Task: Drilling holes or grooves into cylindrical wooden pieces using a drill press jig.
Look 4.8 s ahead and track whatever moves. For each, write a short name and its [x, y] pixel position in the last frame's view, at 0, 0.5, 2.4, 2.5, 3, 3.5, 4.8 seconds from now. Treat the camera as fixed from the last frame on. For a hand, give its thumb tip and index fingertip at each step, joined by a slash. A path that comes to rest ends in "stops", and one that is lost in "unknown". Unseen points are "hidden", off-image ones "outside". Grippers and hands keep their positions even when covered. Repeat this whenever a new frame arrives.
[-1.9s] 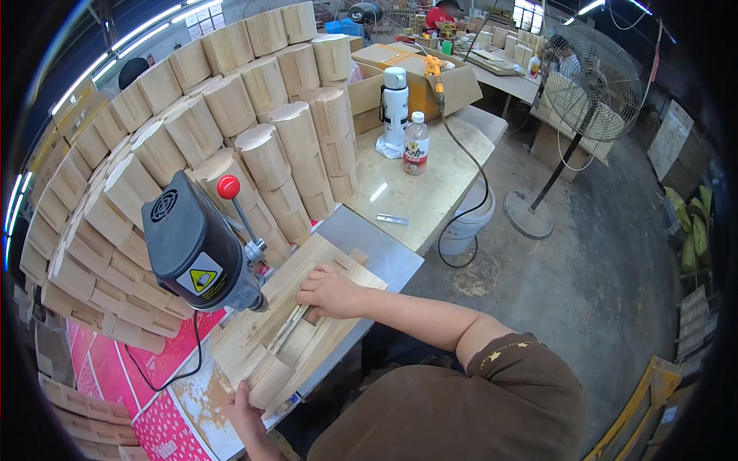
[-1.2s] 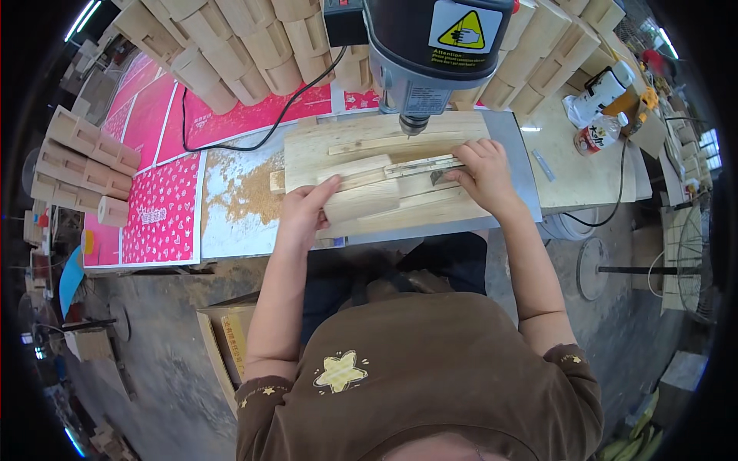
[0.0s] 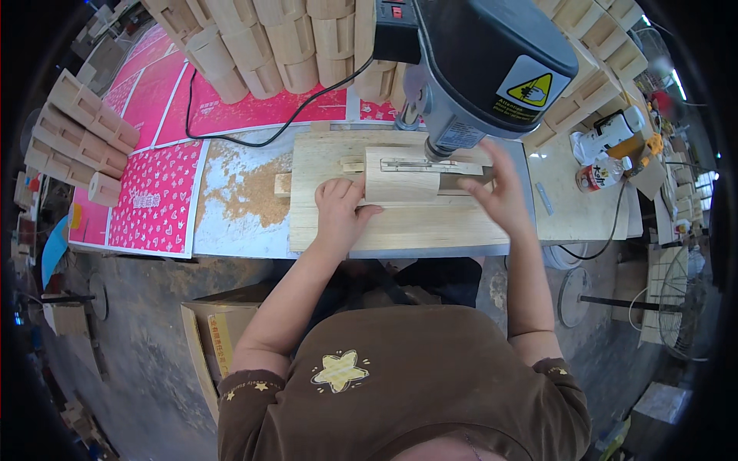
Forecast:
grooved wooden cylinder: [401, 175] [401, 174] [426, 178] [425, 176] [416, 183] [302, 210] [78, 182]
sliding wooden jig with metal guide: [444, 175] [443, 176] [463, 176] [462, 176] [451, 183] [424, 207] [446, 218]
drill press feed lever with red knob: hidden [562, 111] [556, 146] [559, 49] hidden hidden hidden
left hand: [377, 211]/[367, 173] [375, 210]/[365, 177] [396, 210]/[389, 176] [399, 210]/[391, 178] [392, 213]/[382, 191] [274, 204]/[279, 212] [81, 179]/[71, 181]
right hand: [470, 177]/[482, 141] [560, 85]/[561, 105] [541, 130]/[538, 126] [557, 59]/[549, 57] [468, 191]/[468, 169] [460, 208]/[463, 189] [477, 222]/[483, 207]

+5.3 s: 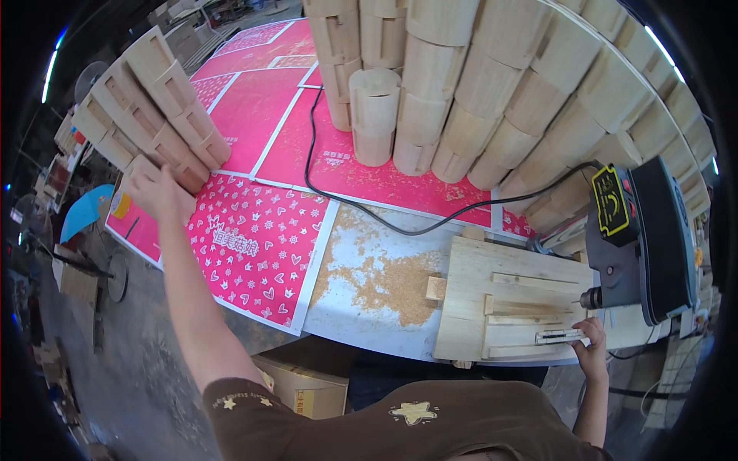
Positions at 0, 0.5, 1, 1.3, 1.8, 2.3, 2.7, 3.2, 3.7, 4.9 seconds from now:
grooved wooden cylinder: [375, 101] [358, 103] [484, 302] [526, 348] [531, 346] [554, 310] [536, 301] [538, 300] [537, 302] [551, 302]
sliding wooden jig with metal guide: [551, 340] [531, 332] [529, 332] [542, 327] [542, 330] [561, 301] [559, 299] [557, 298] [557, 299] [568, 299]
drill press feed lever with red knob: hidden [681, 247] [681, 247] [681, 247] hidden hidden hidden [688, 253] [613, 320] [612, 320]
left hand: [170, 164]/[146, 161] [375, 123]/[339, 92] [446, 322]/[441, 248] [482, 359]/[502, 308] [496, 360]/[513, 309] [517, 338]/[520, 305] [497, 321]/[502, 294] [497, 320]/[503, 294] [497, 321]/[503, 296] [512, 322]/[520, 296]
right hand: [569, 345]/[577, 329] [556, 339]/[565, 323] [548, 337]/[557, 319] [559, 331]/[569, 315] [560, 332]/[569, 317] [569, 312]/[580, 297] [569, 304]/[582, 287] [683, 246]/[676, 231] [603, 317]/[604, 309] [604, 317]/[601, 314]

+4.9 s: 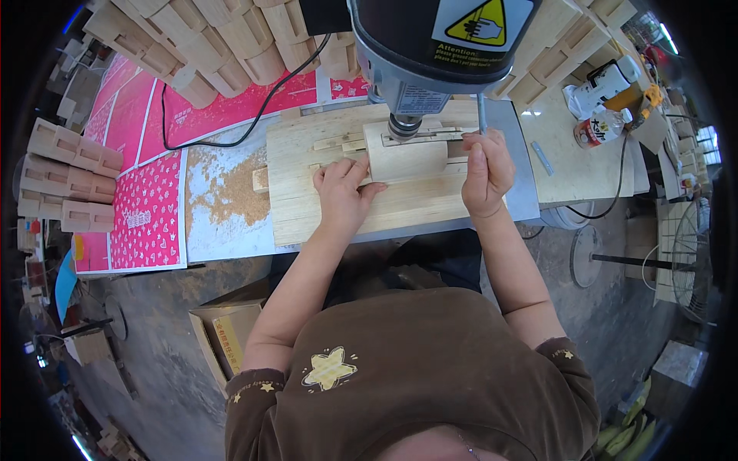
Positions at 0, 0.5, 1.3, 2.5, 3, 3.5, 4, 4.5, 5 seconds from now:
grooved wooden cylinder: [406, 151] [405, 150] [307, 209] [381, 150] [379, 150] [380, 152] [410, 146] [406, 151] [404, 150]
sliding wooden jig with metal guide: [445, 144] [446, 142] [408, 195] [417, 143] [424, 146] [424, 147] [451, 142] [445, 144] [445, 142]
drill press feed lever with red knob: [484, 144] [532, 5] hidden hidden outside [486, 144] [547, 8] [493, 144] [549, 9]
left hand: [379, 189]/[370, 157] [392, 182]/[373, 154] [278, 202]/[279, 216] [360, 191]/[341, 158] [358, 191]/[343, 159] [359, 193]/[343, 161] [381, 187]/[370, 156] stops
right hand: [475, 144]/[467, 142] outside [447, 190]/[453, 171] [440, 148]/[443, 122] outside [472, 146]/[466, 134] outside [478, 148]/[472, 138] outside

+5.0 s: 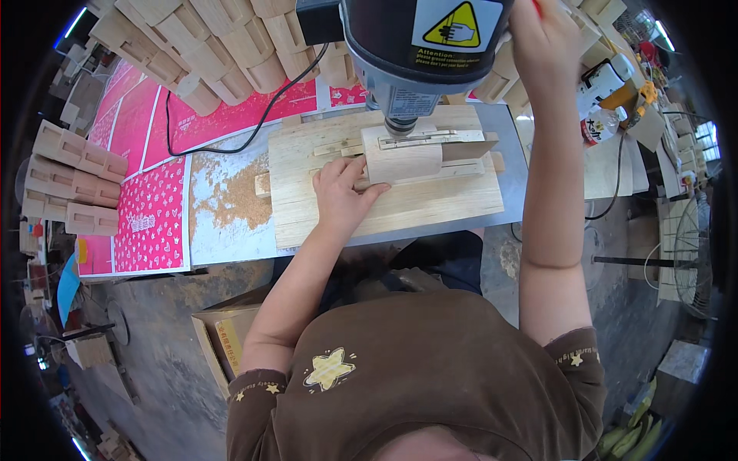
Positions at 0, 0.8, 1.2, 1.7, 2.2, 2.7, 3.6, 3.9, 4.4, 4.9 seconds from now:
grooved wooden cylinder: [402, 154] [298, 214] [360, 204] [388, 159] [365, 158] [367, 158] [394, 155] [406, 145] [409, 158] [354, 187]
sliding wooden jig with metal guide: [442, 146] [420, 187] [414, 189] [427, 149] [414, 149] [417, 151] [439, 148] [443, 140] [448, 149] [442, 146]
drill press feed lever with red knob: [532, 12] hidden hidden hidden hidden [507, 140] [527, 86] [481, 139] outside hidden
left hand: [382, 188]/[364, 160] [282, 206]/[282, 213] [342, 184]/[336, 204] [378, 207]/[357, 167] [360, 195]/[344, 161] [358, 197]/[342, 163] [379, 192]/[364, 162] [384, 186]/[370, 153] [389, 190]/[373, 157] [372, 193]/[353, 163]
right hand: outside [451, 182]/[457, 164] [442, 189]/[449, 170] [442, 160]/[442, 129] [526, 37]/[543, 12] [490, 138]/[490, 135] [514, 71]/[508, 84] [465, 141]/[463, 136] outside [468, 156]/[468, 139]

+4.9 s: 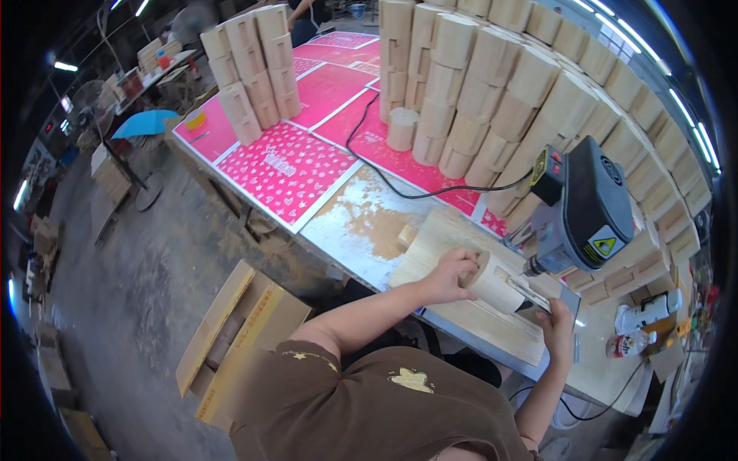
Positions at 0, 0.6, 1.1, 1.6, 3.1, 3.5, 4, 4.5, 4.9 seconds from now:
grooved wooden cylinder: [496, 284] [275, 182] [275, 171] [218, 70] [231, 77] stops
grooved wooden cylinder: [401, 129] [401, 129] [401, 129] [401, 129] [396, 126] [434, 202] [460, 294] [483, 309] [475, 315]
sliding wooden jig with metal guide: [528, 300] [501, 318] [507, 327] [507, 345] [499, 336] [493, 327] [498, 315] [495, 321] [498, 329]
left hand: [470, 298]/[475, 271] [286, 197]/[267, 173] [288, 185]/[263, 175] [221, 81]/[200, 80] [411, 138]/[392, 114] [422, 229]/[426, 173] [435, 305]/[469, 276] [469, 324]/[498, 284] [450, 336]/[449, 295]
right hand: [539, 316]/[546, 304] [523, 332]/[532, 317] [524, 341]/[535, 328] [523, 352]/[538, 341] [518, 348]/[530, 333] [514, 342]/[529, 328] [521, 330]/[531, 316] [514, 335]/[522, 321] [509, 339]/[529, 327]

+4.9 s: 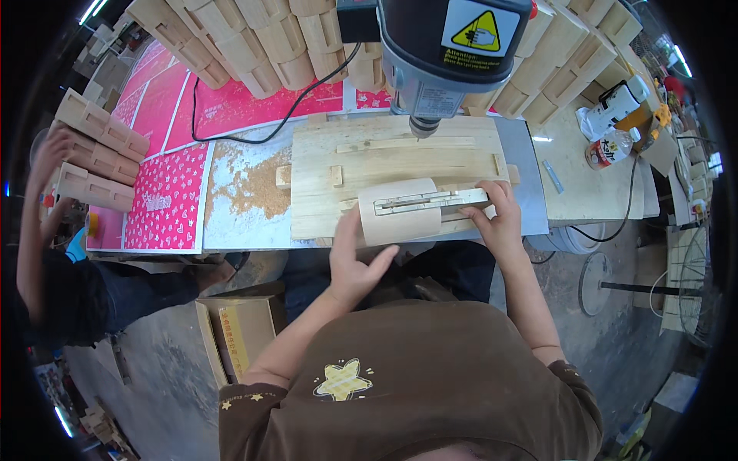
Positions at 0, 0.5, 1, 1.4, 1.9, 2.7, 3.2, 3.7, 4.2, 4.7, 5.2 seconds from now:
grooved wooden cylinder: [400, 212] [389, 166] [373, 158] [366, 163] [390, 160] [392, 162] [420, 157] [389, 159] [401, 153] [285, 196] [337, 192]
sliding wooden jig with metal guide: [444, 206] [437, 157] [427, 149] [417, 156] [431, 155] [433, 157] [462, 152] [463, 147] [438, 138] [410, 167] [420, 181]
drill press feed lever with red knob: [532, 9] [532, 9] [532, 9] [532, 9] [543, 44] [554, 89] [549, 87] [458, 150] outside outside hidden
left hand: [393, 248]/[361, 207] [381, 204]/[363, 171] [366, 190]/[360, 167] [354, 195]/[349, 177] [369, 193]/[364, 164] [372, 199]/[363, 168] [395, 191]/[385, 166] [381, 186]/[375, 166] [392, 178]/[384, 159] [273, 202]/[267, 188] [313, 175]/[314, 197]
right hand: [464, 210]/[478, 187] [455, 165]/[471, 146] [438, 165]/[461, 127] [523, 14]/[531, 0] [526, 21]/[524, 34] [538, 66]/[532, 72] [537, 74]/[532, 73] [468, 150]/[476, 154] [490, 18]/[501, 5] [440, 171]/[445, 155] [445, 181]/[451, 159]

